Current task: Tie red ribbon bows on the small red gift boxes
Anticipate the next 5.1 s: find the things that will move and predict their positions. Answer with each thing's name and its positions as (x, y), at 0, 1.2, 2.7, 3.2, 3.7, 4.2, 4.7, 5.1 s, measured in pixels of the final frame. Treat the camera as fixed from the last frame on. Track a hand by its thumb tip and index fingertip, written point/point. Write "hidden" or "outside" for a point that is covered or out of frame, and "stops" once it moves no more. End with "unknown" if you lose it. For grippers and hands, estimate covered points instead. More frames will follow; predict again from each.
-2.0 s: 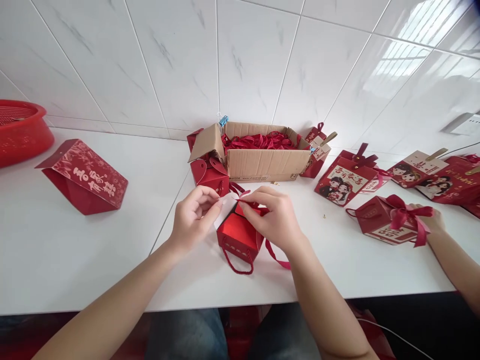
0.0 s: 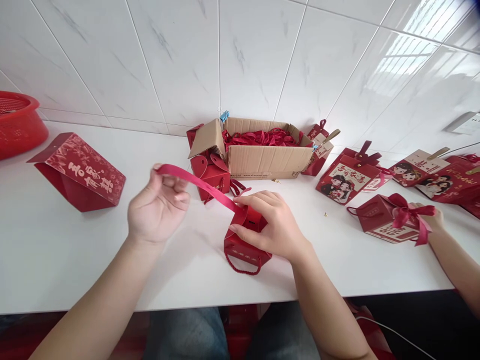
small red gift box with cord handle: (247, 240) (248, 230) stops
red satin ribbon: hidden (276, 216) (268, 114) (290, 104) (279, 125) (288, 137) (292, 141) (282, 133)
right hand: (233, 229)/(233, 205) (294, 216)/(282, 220) (306, 117)/(282, 127) (298, 113)/(278, 126) (273, 131)/(265, 145) (302, 110)/(271, 131) (300, 110)/(283, 144) (289, 122)/(283, 151)

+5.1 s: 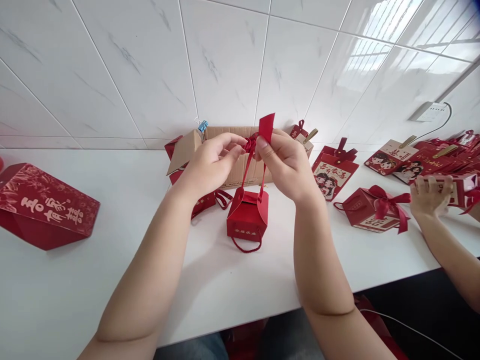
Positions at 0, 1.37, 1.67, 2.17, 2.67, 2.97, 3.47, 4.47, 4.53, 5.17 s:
red satin ribbon: (255, 145) (242, 184) (243, 189) (243, 192) (261, 194) (250, 193) (251, 203) (252, 205) (252, 205) (259, 208)
left hand: (250, 146)/(252, 151) (195, 159)/(188, 167) (192, 169)/(181, 168) (188, 174)/(175, 174) (238, 187)/(230, 179) (247, 201)/(244, 189) (248, 211)/(242, 203) (239, 206)/(224, 208) (241, 207)/(227, 205) (258, 212)/(254, 207)
right hand: (257, 136)/(258, 164) (281, 184)/(287, 200) (290, 191)/(296, 204) (297, 193)/(303, 203) (291, 161)/(298, 142) (260, 195)/(250, 190) (266, 201)/(263, 206) (269, 202)/(275, 207) (268, 201)/(276, 209) (275, 211)/(278, 222)

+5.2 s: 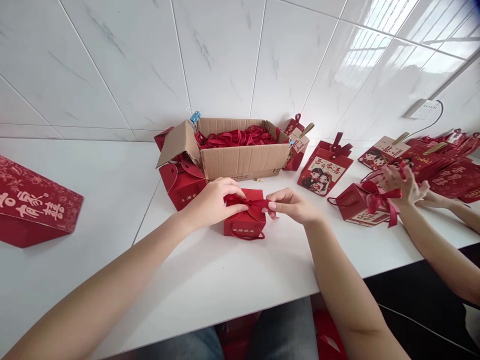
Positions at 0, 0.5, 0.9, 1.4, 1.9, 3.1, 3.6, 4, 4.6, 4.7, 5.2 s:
small red gift box with cord handle: (245, 214) (245, 217) (245, 217) (248, 217) (246, 217) (245, 215) (247, 218) (248, 220) (249, 234) stops
red satin ribbon: (252, 203) (259, 197) (255, 195) (255, 194) (256, 201) (255, 200) (254, 200) (255, 200) (249, 206) (249, 205) (251, 200)
left hand: (250, 208)/(246, 202) (252, 211)/(246, 208) (252, 210)/(247, 206) (259, 186)/(256, 192) (257, 182)/(254, 189) (240, 199)/(233, 205) (241, 202)/(236, 206) (245, 199)/(238, 205) (249, 194)/(254, 202) (250, 194)/(254, 200) (248, 173)/(238, 147)
right hand: (268, 206)/(271, 217) (267, 192)/(261, 197) (263, 191)/(258, 193) (258, 196)/(251, 199) (271, 192)/(276, 210) (252, 203)/(259, 207) (253, 202)/(257, 206) (252, 199)/(251, 203) (252, 217)/(250, 229) (249, 215)/(249, 229) (247, 203)/(252, 221)

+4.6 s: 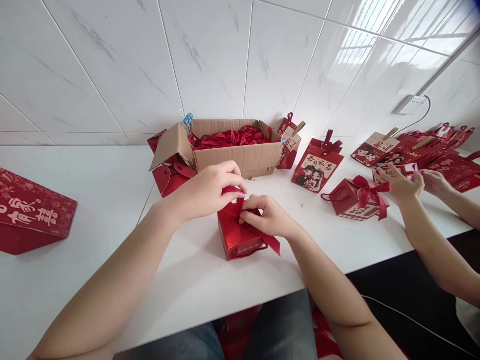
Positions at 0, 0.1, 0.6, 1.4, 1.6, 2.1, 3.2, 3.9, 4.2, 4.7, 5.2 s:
small red gift box with cord handle: (241, 232) (242, 232) (242, 229) (246, 217) (246, 217) (246, 215) (242, 210) (239, 218) (240, 214) stops
red satin ribbon: (241, 205) (242, 204) (244, 199) (246, 193) (250, 193) (251, 191) (248, 190) (250, 193) (252, 190) stops
left hand: (240, 194)/(246, 201) (242, 193)/(246, 199) (240, 173)/(230, 148) (241, 175)/(240, 166) (253, 188)/(246, 186) (248, 194)/(242, 194) (247, 191)/(245, 183) (248, 189)/(247, 176) (250, 195)/(247, 198) (246, 192)/(245, 198) (245, 188)/(243, 194)
right hand: (245, 216)/(243, 228) (242, 214)/(242, 227) (240, 202)/(245, 220) (246, 190)/(249, 206) (246, 190)/(249, 205) (249, 190)/(259, 186) (246, 196)/(246, 193) (249, 192)/(247, 199) (251, 189)/(248, 197) stops

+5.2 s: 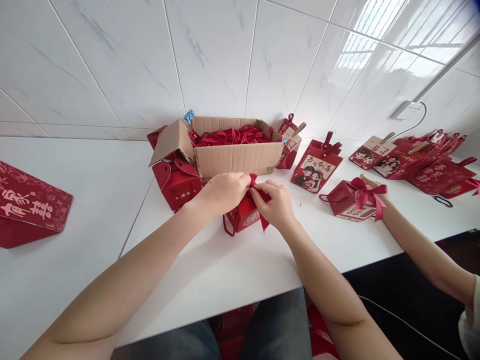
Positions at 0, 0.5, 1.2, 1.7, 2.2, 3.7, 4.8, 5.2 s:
red satin ribbon: (253, 187) (254, 190) (253, 195) (251, 196) (251, 195) (239, 196) stops
left hand: (245, 185)/(244, 191) (247, 189)/(248, 188) (247, 191)/(245, 195) (243, 189)/(246, 193) (242, 189)/(247, 193) (234, 188)/(240, 189) stops
right hand: (253, 189)/(249, 193) (253, 189)/(254, 200) (261, 179)/(263, 203) (269, 183)/(272, 198) (266, 184)/(259, 171) (258, 198)/(240, 193) (254, 198)/(244, 193) (258, 201)/(240, 195)

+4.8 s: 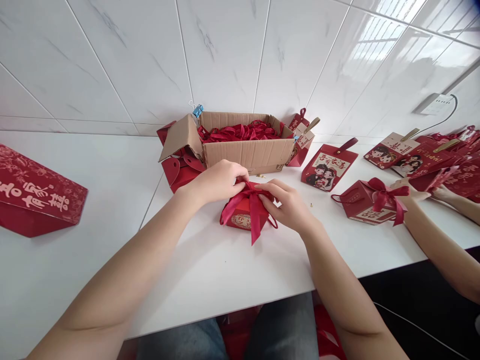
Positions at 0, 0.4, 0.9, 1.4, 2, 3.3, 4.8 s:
small red gift box with cord handle: (245, 209) (245, 208) (246, 208) (247, 208) (249, 209) (255, 206) (251, 210)
red satin ribbon: (251, 194) (250, 195) (250, 193) (251, 192) (251, 194) (270, 217) (254, 197)
left hand: (243, 184)/(248, 188) (242, 182)/(245, 189) (241, 182)/(245, 186) (242, 182)/(243, 180) (245, 196)/(246, 196) (266, 215)/(258, 205) (244, 185)/(244, 188)

